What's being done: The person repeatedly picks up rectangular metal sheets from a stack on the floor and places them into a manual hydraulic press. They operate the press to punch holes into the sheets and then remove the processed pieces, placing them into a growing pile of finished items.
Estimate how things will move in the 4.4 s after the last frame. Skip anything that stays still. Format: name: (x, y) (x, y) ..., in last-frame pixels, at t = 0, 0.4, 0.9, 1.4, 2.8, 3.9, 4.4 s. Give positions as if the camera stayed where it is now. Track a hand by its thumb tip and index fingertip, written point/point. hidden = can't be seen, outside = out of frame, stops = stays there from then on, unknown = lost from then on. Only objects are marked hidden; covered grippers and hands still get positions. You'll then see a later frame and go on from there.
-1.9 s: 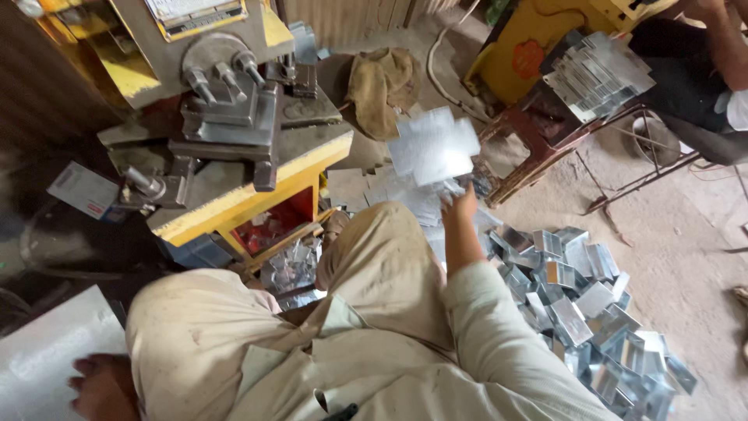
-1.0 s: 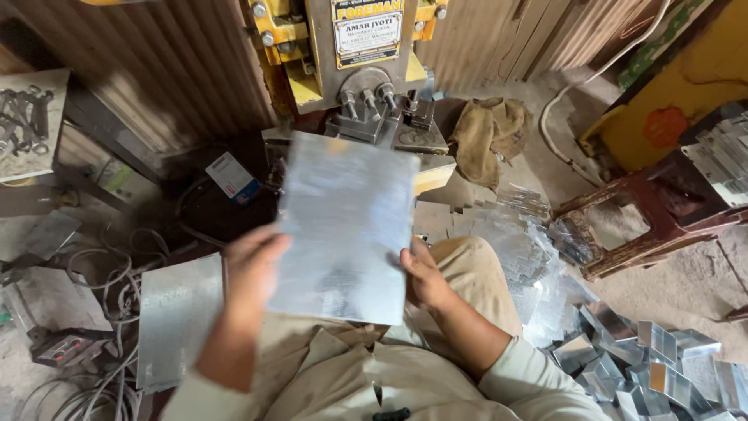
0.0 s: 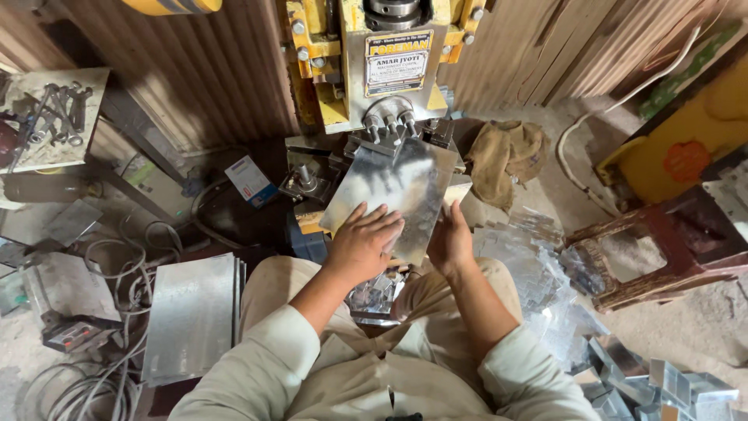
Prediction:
shiny metal sheet: (389, 196) (406, 223) (383, 189) (402, 231) (418, 206) (392, 187) (568, 236)
left hand: (390, 241)/(401, 223) (375, 248)/(379, 241) (362, 201)/(371, 215) (384, 303)/(398, 239) (380, 254)/(385, 252) (365, 218)/(360, 212) (232, 294)/(227, 300)
right hand: (451, 202)/(423, 197) (455, 228)/(443, 220) (427, 178)/(418, 173) (434, 241)/(439, 226) (446, 225)/(432, 214) (438, 181)/(428, 176) (588, 285)/(586, 287)

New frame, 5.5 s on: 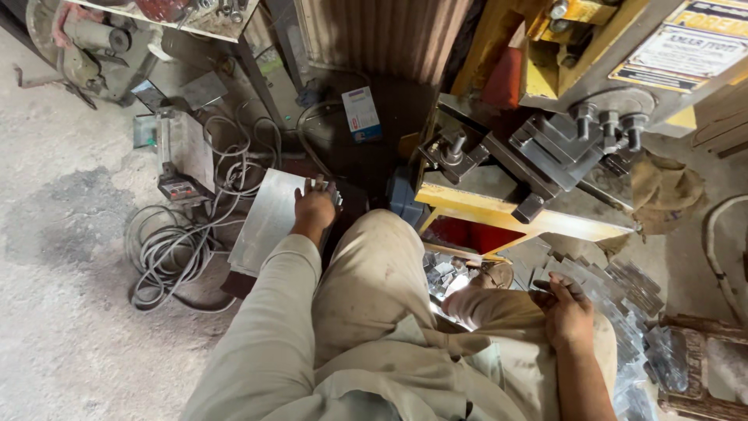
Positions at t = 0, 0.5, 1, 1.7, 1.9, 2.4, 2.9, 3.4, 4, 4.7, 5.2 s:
shiny metal sheet: (271, 222) (273, 223) (274, 221) (290, 143) (388, 189) (554, 266) (550, 217) (540, 268) (551, 206) (571, 235) (565, 201)
left hand: (338, 208)/(330, 185) (333, 205)/(333, 190) (334, 207)/(334, 192) (233, 139)/(231, 141) (311, 141)/(308, 143) (527, 358)/(556, 292) (524, 277)/(557, 237) (507, 268)/(506, 264) (525, 217)/(523, 215) (529, 326)/(577, 284) (530, 272)/(560, 232)
right hand: (556, 282)/(551, 275) (546, 277)/(540, 273) (545, 273)/(540, 268) (520, 266)/(522, 249) (497, 279)/(524, 227) (607, 273)/(606, 260) (632, 223)/(592, 207) (597, 292)/(600, 273) (624, 222)/(618, 209) (608, 262)/(597, 253) (626, 226)/(591, 208)

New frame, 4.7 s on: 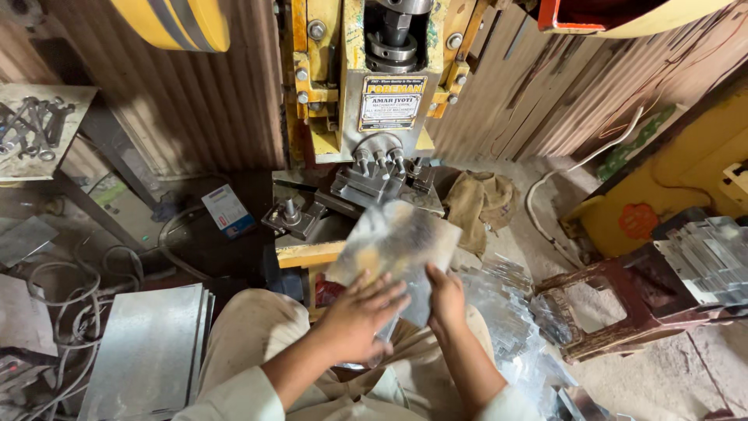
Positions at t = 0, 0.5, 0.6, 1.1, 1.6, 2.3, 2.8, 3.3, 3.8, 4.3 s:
shiny metal sheet: (394, 255) (380, 231) (383, 240) (390, 271) (372, 235) (524, 299) hidden hidden hidden hidden
shiny metal sheet: (144, 353) (144, 353) (144, 353) (144, 353) (144, 353) (144, 353) (144, 353) (83, 372) (84, 384) (72, 321)
left hand: (391, 343)/(406, 291) (377, 298)/(383, 256) (377, 300)/(387, 266) (360, 297)/(353, 287) (351, 253)/(345, 253) (198, 330)/(185, 332) (177, 365)/(164, 369) (120, 363)/(48, 387) (194, 375)/(147, 359) (73, 334)/(85, 320)
right hand: (430, 264)/(422, 260) (430, 233)/(406, 228) (432, 251)/(407, 244) (430, 267)/(422, 261) (412, 227)/(407, 227) (555, 333)/(562, 337) (430, 289)/(431, 283) (394, 293)/(392, 286) (390, 296)/(388, 291) (364, 305)/(357, 294)

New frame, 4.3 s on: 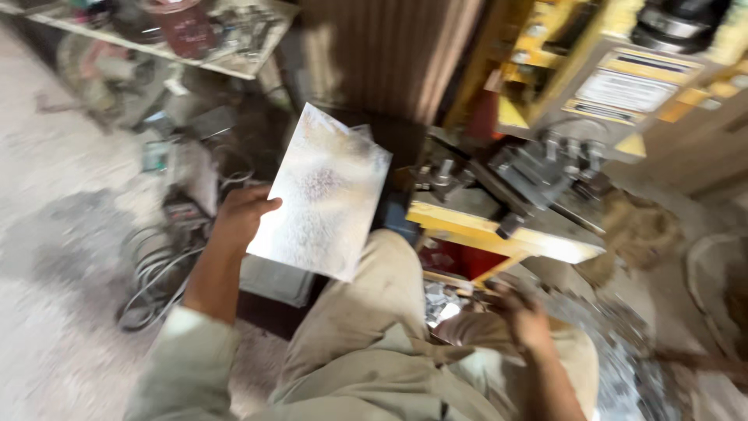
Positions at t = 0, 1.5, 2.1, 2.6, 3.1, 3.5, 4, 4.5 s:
shiny metal sheet: (320, 193) (570, 282) (552, 231) (630, 279) (576, 224) (584, 229) (584, 273) (573, 231)
left hand: (281, 204)/(288, 196) (511, 298)/(514, 286) (507, 236)/(505, 230) (542, 388)/(588, 318) (525, 270)/(557, 245) (542, 279)/(559, 253) (512, 276)/(515, 272) (518, 240)/(516, 237)
right hand: (501, 285)/(494, 272) (589, 309)/(580, 291) (587, 240)/(577, 233) (577, 326)/(592, 305) (592, 223)/(580, 220) (611, 252)/(579, 236) (599, 281)/(590, 273) (595, 237)/(582, 234)

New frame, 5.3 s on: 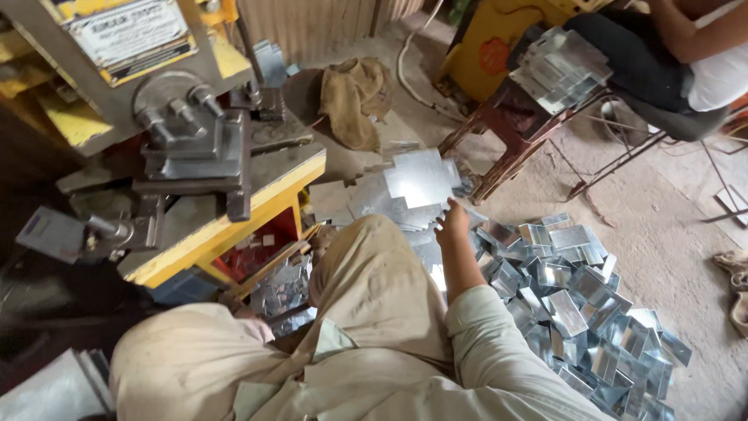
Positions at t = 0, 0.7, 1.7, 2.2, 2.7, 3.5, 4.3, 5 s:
shiny metal sheet: (47, 395) (47, 395) outside outside (8, 364) (223, 196) (251, 224) (248, 252)
right hand: (449, 195)/(449, 200) (319, 228)/(315, 225) (300, 234)/(298, 231) (298, 233)/(294, 230) (248, 275)/(223, 275) (265, 167)/(255, 167) (293, 186)/(286, 188) (301, 234)/(291, 209)

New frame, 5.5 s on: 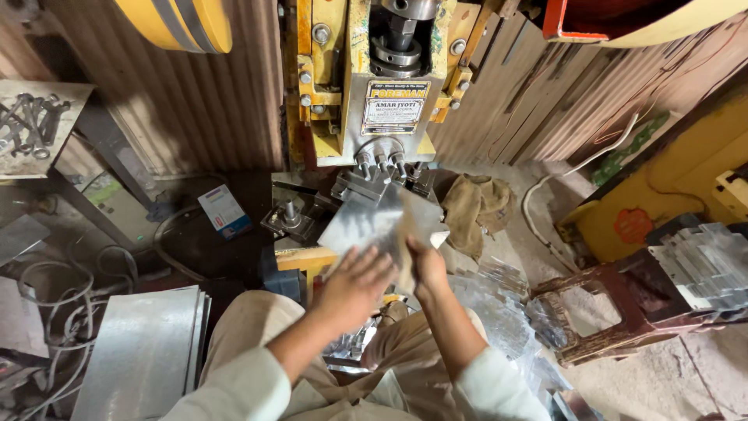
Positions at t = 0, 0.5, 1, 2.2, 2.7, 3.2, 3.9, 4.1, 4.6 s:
shiny metal sheet: (383, 232) (390, 236) (383, 264) (537, 302) hidden hidden hidden hidden hidden
shiny metal sheet: (138, 354) (138, 354) (138, 354) (138, 354) (138, 354) (143, 354) (131, 359) (111, 287) (344, 307)
left hand: (387, 315)/(393, 267) (385, 298)/(391, 267) (349, 285)/(341, 275) (211, 358)/(189, 368) (203, 344)/(193, 355) (136, 346)/(86, 358) (194, 350)/(170, 338) (131, 321)/(127, 315) (304, 301)/(303, 273)
right hand: (414, 241)/(407, 239) (430, 251)/(406, 243) (422, 255)/(419, 250) (582, 344)/(571, 343) (472, 297)/(470, 290) (436, 289)/(436, 289) (430, 287)/(429, 286) (433, 288)/(432, 287) (393, 300)/(388, 290)

